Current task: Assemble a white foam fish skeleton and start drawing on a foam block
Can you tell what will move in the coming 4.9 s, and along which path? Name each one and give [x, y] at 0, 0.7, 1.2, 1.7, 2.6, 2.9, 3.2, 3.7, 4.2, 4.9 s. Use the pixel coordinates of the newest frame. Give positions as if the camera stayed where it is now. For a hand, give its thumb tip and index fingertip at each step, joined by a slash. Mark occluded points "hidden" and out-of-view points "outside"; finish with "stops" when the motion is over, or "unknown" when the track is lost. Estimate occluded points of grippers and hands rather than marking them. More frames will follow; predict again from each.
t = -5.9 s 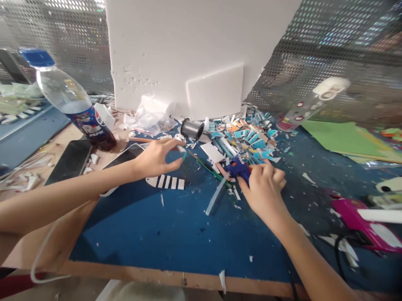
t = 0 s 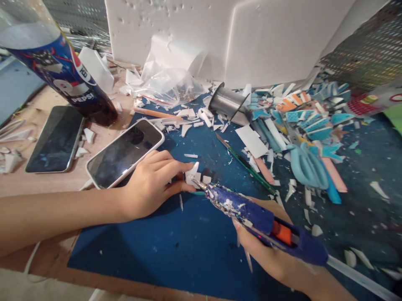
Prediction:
blue hot glue gun: [264, 224] [330, 180] [326, 194] stops
white foam fish tail piece: [193, 176] [192, 178] [192, 181] [191, 175] [193, 177] [194, 179] [208, 187] [216, 169] [205, 123] [210, 128]
left hand: [198, 184]/[190, 170] [199, 192]/[188, 172] [199, 196]/[189, 173] [198, 188]/[190, 168] [199, 191]/[192, 169] [198, 194]/[195, 171] [206, 199]/[212, 179] [216, 179]/[220, 162] [208, 132]/[206, 122] [218, 137]/[216, 124]
right hand: [240, 216]/[254, 242] [292, 190]/[339, 182] [298, 220]/[315, 151] unknown

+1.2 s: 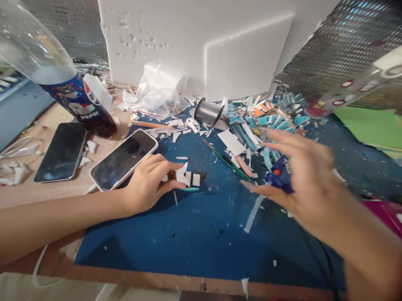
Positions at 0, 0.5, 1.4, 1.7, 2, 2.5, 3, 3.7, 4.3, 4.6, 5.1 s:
white foam fish tail piece: [182, 175] [181, 170] [183, 171] [183, 173] [196, 179] [201, 164] [188, 130] [191, 132] [202, 156] [214, 158] [219, 165]
left hand: [188, 185]/[180, 170] [187, 179]/[181, 165] [188, 181]/[182, 166] [187, 184]/[185, 167] [194, 188]/[199, 173] [201, 172]/[204, 160] [191, 136]/[190, 128] [197, 138]/[198, 129] [202, 165]/[212, 141] [197, 180]/[197, 141] [179, 158]/[196, 139]

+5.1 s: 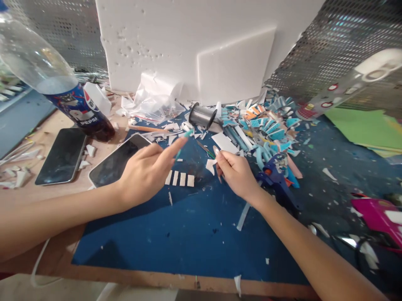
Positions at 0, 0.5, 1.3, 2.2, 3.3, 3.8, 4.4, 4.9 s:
white foam fish tail piece: [211, 166] [206, 165] [199, 169] stops
left hand: [171, 159]/[186, 141] [192, 187]/[187, 157] [189, 182]/[190, 169] [179, 190]/[182, 166] [182, 188]/[185, 166] [184, 184]/[188, 166] [186, 183]/[190, 169] [184, 186]/[190, 169]
right hand: [214, 150]/[222, 172] [209, 151]/[217, 169] [201, 158]/[205, 164] [199, 190]/[196, 170] [207, 184]/[205, 180] [208, 182]/[211, 183] [204, 183]/[212, 187] [202, 177]/[215, 185]

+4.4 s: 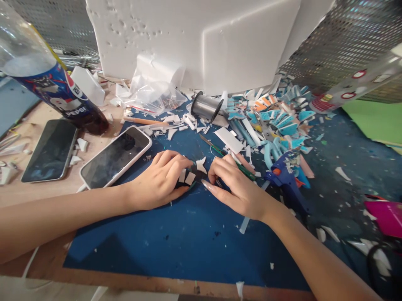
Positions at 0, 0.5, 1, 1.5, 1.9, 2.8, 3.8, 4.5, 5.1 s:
white foam fish skeleton body: [180, 176] [179, 175] [181, 175] [181, 171] [181, 167] [182, 163] [182, 163] [182, 164] [177, 164]
left hand: [187, 182]/[191, 168] [185, 185]/[191, 167] [189, 182]/[192, 163] [188, 177]/[192, 157] [188, 171]/[190, 152] [190, 167]/[191, 149] [190, 169]/[190, 150] [192, 170]/[191, 149] [179, 176]/[182, 152]
right hand: [206, 183]/[215, 187] [205, 176]/[218, 185] [206, 174]/[218, 183] [208, 166]/[216, 177] [207, 161]/[215, 170] [208, 158]/[215, 166] [207, 162]/[213, 169] [214, 159]/[218, 155] [199, 176]/[201, 152]

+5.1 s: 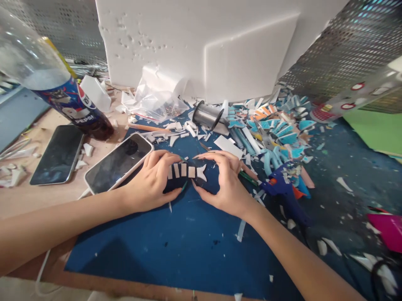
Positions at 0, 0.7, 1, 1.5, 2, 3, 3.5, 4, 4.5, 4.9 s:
left hand: [179, 182]/[182, 160] [177, 180]/[181, 162] [177, 180]/[181, 163] [176, 180]/[182, 162] [177, 180]/[181, 163] [165, 156]/[162, 154] [175, 140]/[178, 141] [158, 184]/[161, 156] [155, 181]/[157, 160] [155, 180]/[158, 160]
right hand: [199, 183]/[201, 160] [198, 183]/[200, 165] [200, 183]/[202, 163] [206, 181]/[207, 163] [207, 182]/[208, 164] [244, 162]/[240, 180] [246, 160]/[239, 174] [201, 186]/[208, 165] [174, 182]/[176, 165] [176, 183]/[176, 166]

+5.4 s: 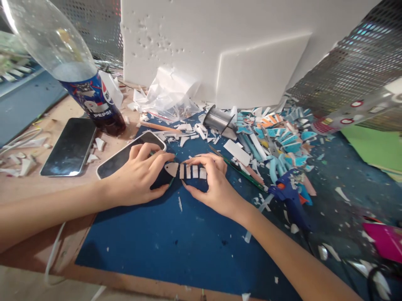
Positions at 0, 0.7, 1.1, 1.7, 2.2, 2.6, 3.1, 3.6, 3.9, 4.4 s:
small rectangular white foam block: [237, 152] [237, 152] [237, 152] [237, 152] [239, 149] [234, 143] [236, 148] [237, 148] [242, 150] [241, 152]
left hand: [168, 179]/[172, 160] [168, 180]/[175, 163] [169, 198]/[181, 191] [166, 198]/[178, 192] [158, 217]/[173, 219] [164, 193]/[175, 184] [166, 201]/[181, 193] [168, 212]/[177, 202] [165, 208]/[156, 217] [167, 214]/[161, 217]
right hand: [189, 182]/[190, 166] [195, 183]/[196, 167] [231, 153]/[240, 140] [249, 145]/[255, 132] [243, 155]/[237, 144] [235, 160]/[226, 139] [235, 157]/[230, 138] [237, 153]/[232, 137] [241, 153]/[237, 137] [241, 159]/[235, 144]

